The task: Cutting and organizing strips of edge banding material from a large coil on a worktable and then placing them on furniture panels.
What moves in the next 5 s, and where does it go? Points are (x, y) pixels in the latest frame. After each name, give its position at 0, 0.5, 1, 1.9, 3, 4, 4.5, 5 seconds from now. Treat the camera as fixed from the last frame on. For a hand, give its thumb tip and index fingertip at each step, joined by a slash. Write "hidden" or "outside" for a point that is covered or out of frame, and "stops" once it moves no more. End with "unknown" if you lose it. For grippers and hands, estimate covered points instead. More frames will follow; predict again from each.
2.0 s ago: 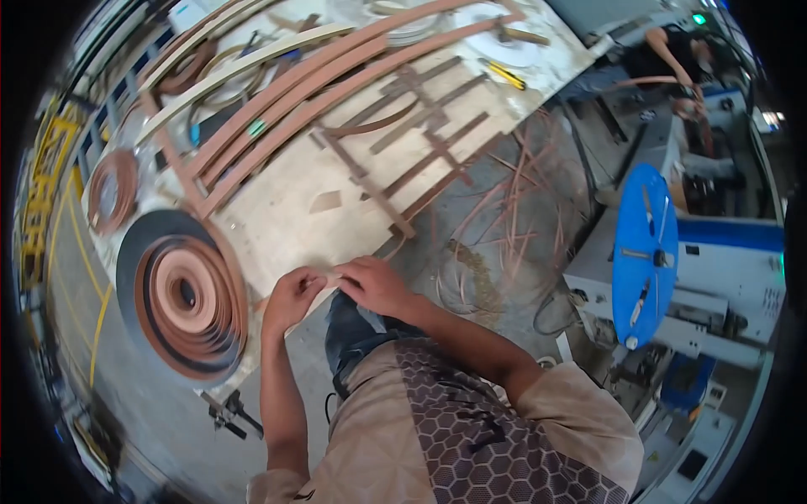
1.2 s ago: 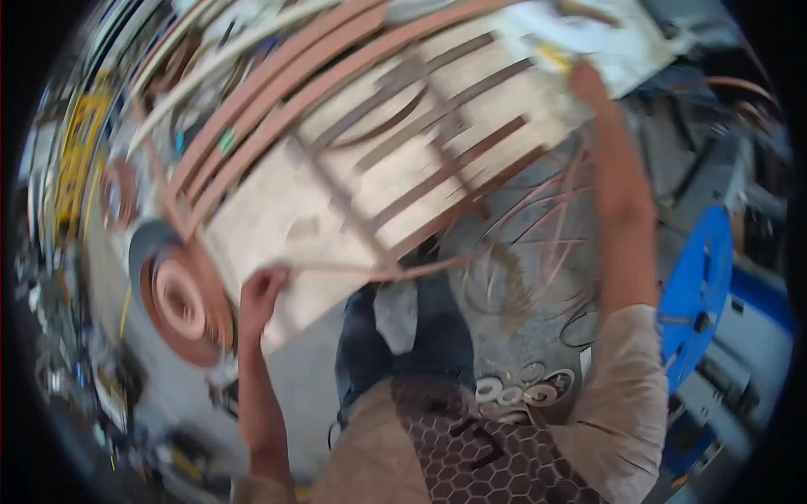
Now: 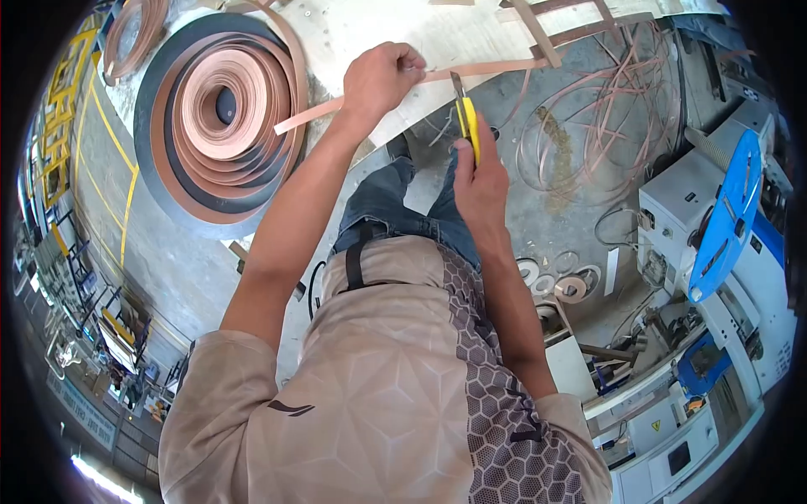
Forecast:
yellow utility knife: (468, 120) (471, 123) (463, 106) (465, 115) (620, 158) outside outside outside
long pinkish-brown edge banding strip: (473, 69) (482, 67) (482, 65) (490, 65) (532, 53) (505, 133) (575, 114) (530, 150)
left hand: (421, 76)/(417, 69) (420, 76)/(431, 71) (420, 85)/(441, 72) (415, 83)/(435, 73) (468, 88)/(476, 75) (495, 266)/(488, 269) (533, 253)/(529, 254) (649, 405)/(745, 331)
right hand: (463, 143)/(477, 113) (467, 143)/(487, 114) (465, 136)/(476, 97) (456, 137)/(460, 92) (606, 174)/(608, 160) outside outside (523, 208)/(533, 174)

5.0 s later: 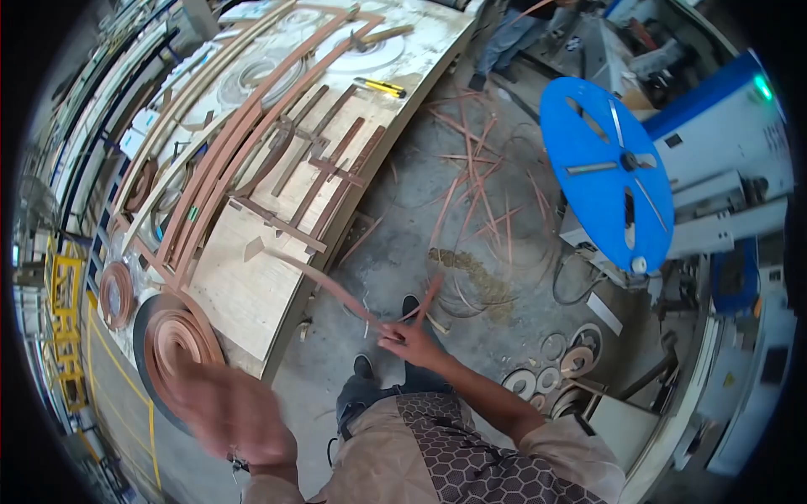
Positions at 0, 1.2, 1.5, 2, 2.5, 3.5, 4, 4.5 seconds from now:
long pinkish-brown edge banding strip: (363, 311) (371, 477) outside (334, 456) outside (290, 407) (295, 440) (282, 444)
left hand: (189, 396)/(189, 357) outside/(352, 501) (342, 496)/(315, 493) (266, 418)/(287, 368) (374, 498)/(367, 463) (229, 403)/(254, 401) (271, 429)/(249, 419) (234, 456)/(236, 444)
right hand: (383, 354)/(381, 325) (461, 503)/(455, 480) outside/(341, 503) outside/(377, 500) outside/(397, 477) (364, 423)/(369, 402) (299, 422)/(279, 410) (316, 409)/(303, 387)

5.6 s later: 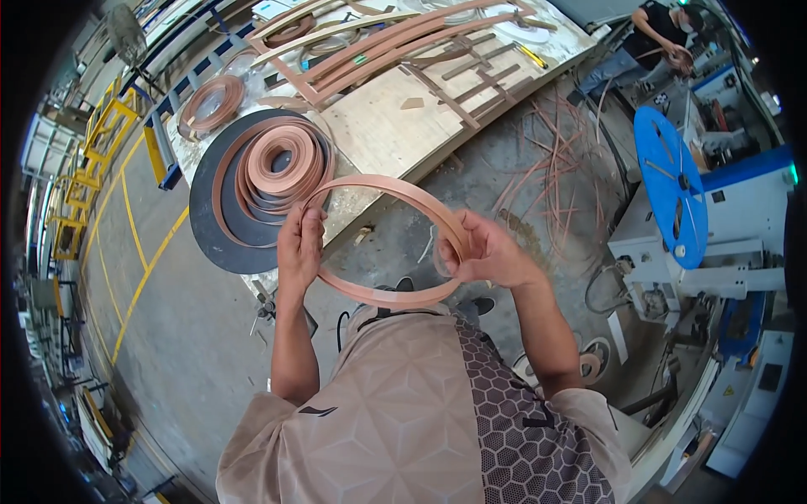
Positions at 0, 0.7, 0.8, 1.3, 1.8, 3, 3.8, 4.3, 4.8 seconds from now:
long pinkish-brown edge banding strip: (383, 242) (406, 249) (405, 246) (411, 235) (465, 251) (464, 253) (505, 199) (528, 166) (507, 141)
left hand: (312, 208)/(322, 218) (357, 184)/(365, 198) (364, 179)/(371, 193) (347, 199)/(352, 206) (443, 265)/(465, 207) (461, 278)/(449, 237) (389, 201)/(410, 210) (424, 181)/(434, 179) (386, 158)/(402, 154)
right hand: (451, 275)/(443, 236) (454, 314)/(433, 278) (443, 307)/(430, 278) (481, 251)/(477, 241) (463, 263)/(464, 235) (469, 269)/(480, 243) (564, 207)/(560, 181) (613, 124)/(591, 104) (606, 110)/(582, 82)

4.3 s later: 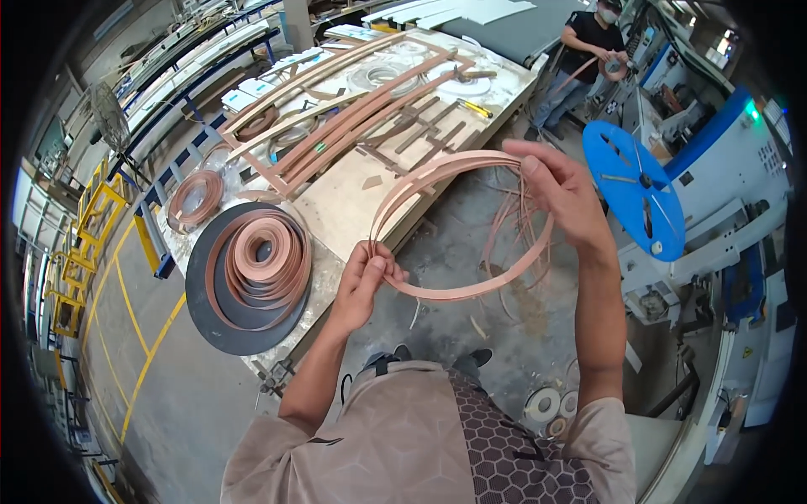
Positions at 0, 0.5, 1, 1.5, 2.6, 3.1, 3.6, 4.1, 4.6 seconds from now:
long pinkish-brown edge banding strip: (462, 224) (434, 209) (438, 228) (426, 223) (363, 229) (364, 238) (357, 228) (363, 234) (354, 231)
left hand: (379, 256)/(389, 252) (342, 243)/(357, 236) (419, 215)/(413, 159) (419, 196)/(423, 176) (331, 239)/(318, 234) (341, 214)/(341, 206) (322, 220)/(320, 224) (345, 211)/(344, 197) (317, 213)/(319, 203)
right hand: (526, 164)/(506, 152) (511, 156)/(488, 137) (440, 178)/(436, 168) (432, 193)/(431, 189) (362, 196)/(358, 194) (351, 202)/(349, 198) (372, 195)/(370, 192) (356, 198)/(351, 195) (377, 209)/(378, 207)

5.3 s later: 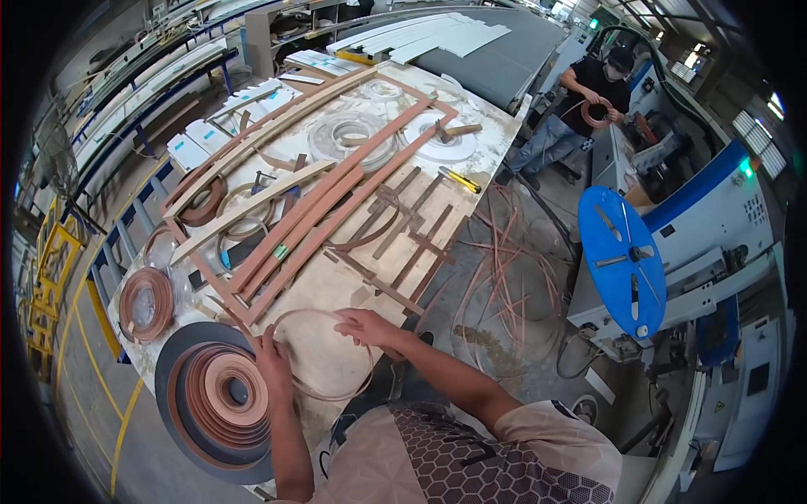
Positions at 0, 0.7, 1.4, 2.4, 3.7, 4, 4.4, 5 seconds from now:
long pinkish-brown edge banding strip: (323, 354) (327, 347) (332, 343) (307, 368) (313, 367) (273, 363) (288, 367) (272, 355)
left hand: (277, 344)/(271, 328) (279, 335)/(275, 316) (302, 355)/(266, 334) (259, 391)/(233, 350) (298, 373)/(283, 345) (202, 364)/(222, 361) (252, 387)/(220, 349) (208, 380)/(225, 373)
right hand: (341, 326)/(338, 315) (351, 329)/(352, 305) (340, 331)/(325, 312) (337, 358)/(312, 323) (320, 352)/(294, 331) (340, 330)/(323, 299) (295, 356)/(266, 330) (342, 332)/(330, 290)

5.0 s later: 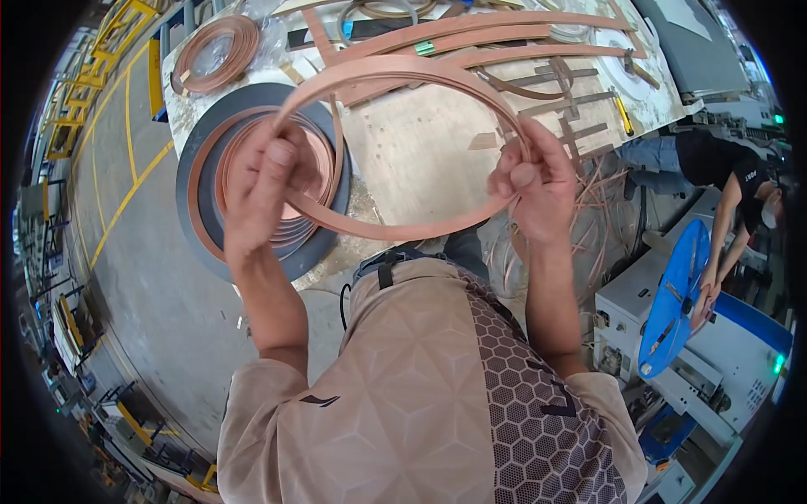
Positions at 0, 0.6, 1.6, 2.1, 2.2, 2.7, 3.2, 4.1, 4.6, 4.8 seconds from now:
long pinkish-brown edge banding strip: (401, 147) (446, 197) (403, 180) (433, 178) (422, 178) (407, 161) (502, 194) (444, 237) (435, 168) (459, 198)
left hand: (275, 147)/(303, 146) (378, 225)/(366, 183) (321, 193)/(326, 174) (331, 203)/(284, 111) (402, 234)/(372, 126) (254, 104)/(290, 95) (372, 198)/(371, 113) (395, 222)/(385, 148) (314, 172)/(329, 137) (369, 210)/(309, 103)
right hand: (514, 173)/(517, 115) (493, 226)/(492, 175) (515, 209)/(521, 142) (495, 192)/(483, 145) (460, 211)/(439, 170) (509, 204)/(528, 142) (482, 221)/(464, 168) (454, 243)/(420, 197) (515, 189)/(525, 140) (492, 202)/(470, 153)

